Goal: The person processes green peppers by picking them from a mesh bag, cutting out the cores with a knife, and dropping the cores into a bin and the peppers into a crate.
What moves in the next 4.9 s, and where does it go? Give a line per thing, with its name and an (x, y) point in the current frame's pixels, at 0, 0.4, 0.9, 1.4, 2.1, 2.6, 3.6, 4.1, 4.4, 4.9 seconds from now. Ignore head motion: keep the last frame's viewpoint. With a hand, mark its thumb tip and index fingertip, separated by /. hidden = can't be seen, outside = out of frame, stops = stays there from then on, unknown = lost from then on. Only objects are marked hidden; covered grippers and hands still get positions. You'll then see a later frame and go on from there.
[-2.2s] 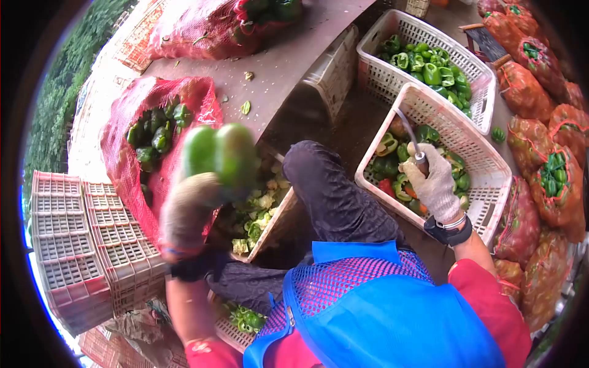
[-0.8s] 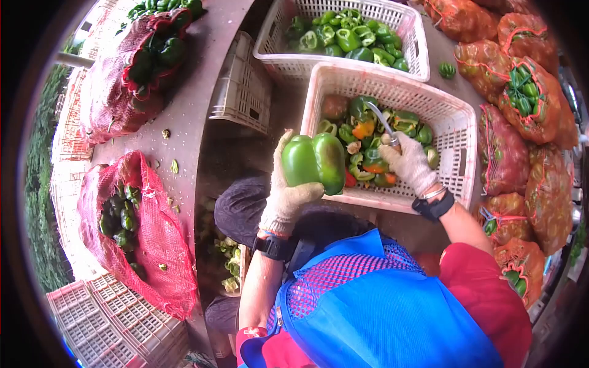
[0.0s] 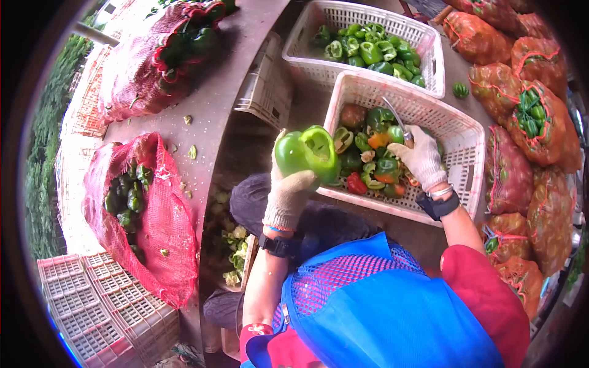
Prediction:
curved knife: (400, 123) (181, 179) (159, 243) (165, 243) (201, 252) (150, 238) (151, 238) (151, 263) (145, 247) (147, 221)
large green pepper: (306, 155) (177, 222) (167, 260) (168, 260) (172, 256) (167, 258) (171, 272) (166, 282) (175, 277) (179, 264)
left hand: (314, 176)/(288, 132) (192, 250)/(157, 196) (171, 260)/(162, 264) (171, 263)/(164, 268) (171, 260)/(165, 264) (170, 261)/(167, 265) (168, 289)/(164, 287) (170, 315)/(167, 311) (176, 282)/(172, 273) (180, 271)/(174, 271)
right hand: (392, 145)/(405, 135) (191, 227)/(196, 203) (171, 258)/(174, 253) (175, 259)/(175, 245) (212, 259)/(213, 251) (160, 251)/(160, 239) (163, 256)/(163, 243) (165, 280)/(157, 270) (163, 272)/(162, 267) (161, 237)/(161, 237)

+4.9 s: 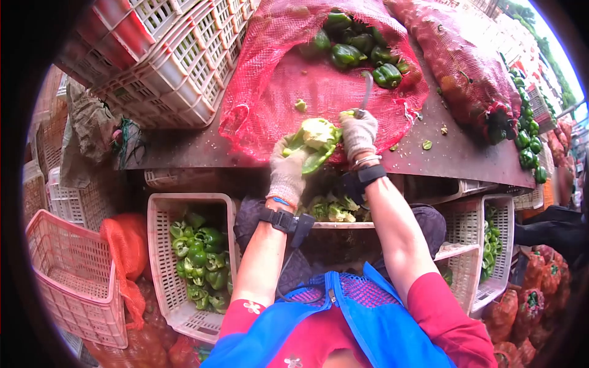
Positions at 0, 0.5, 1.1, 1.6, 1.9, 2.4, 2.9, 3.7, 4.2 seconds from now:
curved knife: (366, 96) (260, 125) (341, 122) (392, 102) (357, 121) (351, 128) (347, 124) (359, 125) (340, 133)
large green pepper: (315, 143) (319, 140) (316, 157) (366, 122) (335, 142) (337, 142) (329, 131) (326, 151) (332, 140)
left hand: (306, 145)/(296, 133) (296, 145)/(293, 135) (314, 162)/(310, 142) (246, 166)/(239, 142) (262, 184)/(240, 157) (322, 146)/(326, 144) (326, 139)/(324, 135) (311, 138)/(321, 143) (328, 149)/(327, 150)
right hand: (343, 112)/(344, 113) (245, 171)/(256, 141) (324, 156)/(326, 148) (375, 121)/(364, 119) (326, 161)/(332, 131) (335, 147)/(335, 147) (332, 139)/(329, 138) (334, 138)/(331, 146) (327, 147)/(333, 152)

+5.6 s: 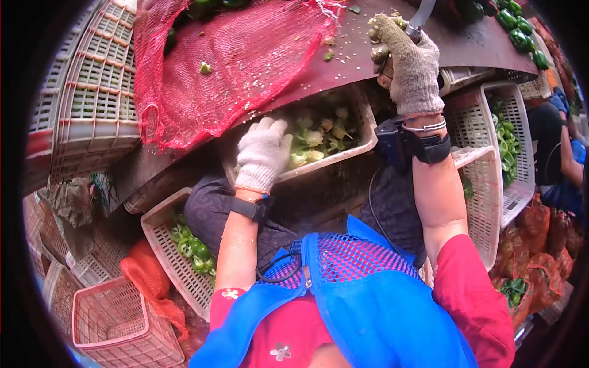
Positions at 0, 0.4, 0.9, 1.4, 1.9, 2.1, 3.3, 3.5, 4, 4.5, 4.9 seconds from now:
curved knife: (420, 18) (441, 33) (440, 38) (435, 22) (418, 13) (396, 12) (342, 18) (278, 31) (257, 70) (284, 106) (237, 56)
small green pepper: outside outside outside outside outside outside (238, 26) (243, 80) (236, 85) (245, 88) (233, 80)
small green pepper piece: hidden hidden hidden hidden (276, 127) (166, 192) hidden hidden hidden hidden hidden
left hand: (291, 140)/(285, 127) (335, 135)/(339, 129) (304, 139)/(309, 125) (344, 138)/(345, 134) (278, 129)/(280, 115) (175, 192)/(172, 172) (246, 38)/(228, 4) (239, 96)/(229, 55) (233, 97)/(218, 87) (236, 102)/(223, 91) (240, 101)/(212, 81)
right hand: (376, 24)/(377, 27) (409, 23)/(408, 29) (412, 25)/(411, 28) (393, 28)/(392, 30) (377, 23)/(377, 29) (352, 28)/(354, 34) (314, 45)/(322, 47) (260, 63)/(274, 51) (250, 97)/(260, 85) (296, 132)/(307, 124) (227, 87)/(235, 70)

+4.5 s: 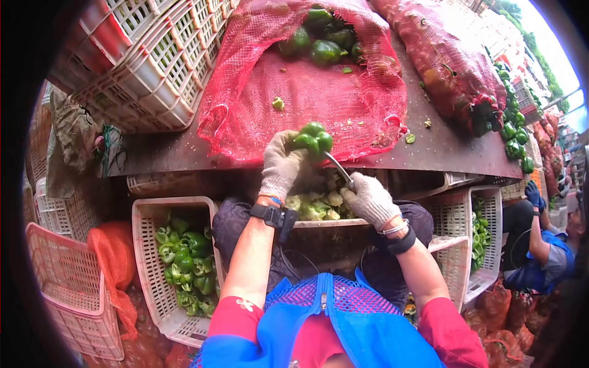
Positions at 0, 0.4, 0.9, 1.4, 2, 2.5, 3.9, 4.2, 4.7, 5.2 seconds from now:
curved knife: (341, 169) (329, 116) (320, 104) (363, 124) (322, 118) (334, 118) (354, 102) (344, 123) (326, 140) (298, 128)
small green pepper: (313, 141) (316, 130) (305, 129) (291, 136) (273, 141) (324, 136) (329, 124) (320, 156) (309, 176) hidden
left hand: (303, 149)/(297, 134) (315, 151)/(301, 123) (307, 142)/(293, 131) (268, 138)/(264, 130) (274, 140)/(265, 127) (314, 148)/(304, 125) (196, 162)/(177, 141) (324, 167)/(316, 142) (293, 164)/(308, 164) (318, 207)/(313, 189)
right hand: (344, 192)/(351, 189) (313, 136)/(319, 125) (308, 124)/(320, 129) (330, 134)/(334, 134) (292, 142)/(296, 143) (311, 146)/(315, 140) (319, 131)/(321, 117) (319, 148)/(317, 148) (311, 164)/(315, 163) (290, 169)/(294, 149)

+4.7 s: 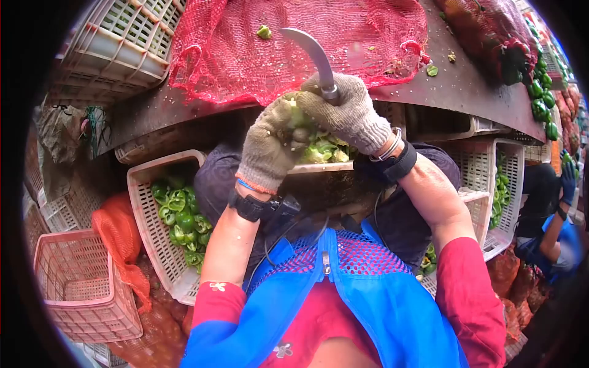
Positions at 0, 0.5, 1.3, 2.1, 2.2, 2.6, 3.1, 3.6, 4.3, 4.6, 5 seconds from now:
curved knife: (321, 64) (271, 48) (485, 64) (427, 45) (433, 49) (499, 97) (524, 82) (487, 24) outside outside outside
red mesh bag of peppers: (299, 41) (299, 41) (299, 41) outside outside outside outside outside outside outside outside
left hand: (279, 99)/(299, 96) (320, 149)/(313, 128) (337, 91)/(328, 77) (217, 54)/(202, 53) (220, 48)/(213, 51) (197, 77)/(210, 75) (144, 58)/(150, 56) outside/(163, 3) outside outside outside
right hand: (302, 96)/(308, 95) (262, 106)/(270, 77) (458, 64)/(454, 61) (417, 63)/(428, 60) (421, 69)/(425, 66) (470, 117)/(469, 116) (501, 77)/(501, 82) (487, 39)/(493, 36) outside outside outside

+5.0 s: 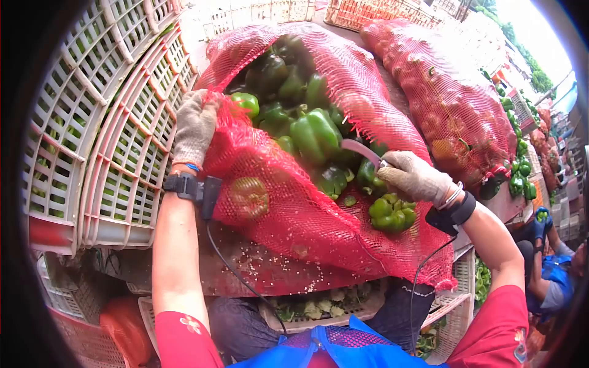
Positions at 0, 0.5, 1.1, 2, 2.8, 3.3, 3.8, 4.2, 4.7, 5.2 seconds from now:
curved knife: (367, 154) (414, 111) (384, 80) (434, 116) (456, 224) (396, 214) (389, 221) (387, 203) (347, 241) (379, 214)
split green pepper: (331, 180) (331, 180) (331, 180) (331, 180) (337, 188) (327, 191) (340, 198) (330, 243) (315, 261) (308, 247)
red mesh bag of peppers: (308, 156) (304, 166) (315, 173) stops
left hand: (220, 105)/(218, 97) (219, 204)/(213, 181) (256, 155)/(262, 127) (240, 212)/(250, 196) (329, 211)/(327, 184) (308, 219)/(302, 207) (346, 215)/(330, 177) (333, 254)/(334, 227) (299, 258)/(297, 242) (300, 246)/(295, 234)
right hand: (376, 173)/(382, 178) (412, 135)/(413, 132) (385, 97)/(384, 103) (422, 140)/(423, 139) (432, 251)/(433, 242) (381, 238)/(384, 234) (370, 242)/(371, 239) (365, 234)/(368, 230) (340, 276)/(337, 262) (353, 235)/(357, 230)

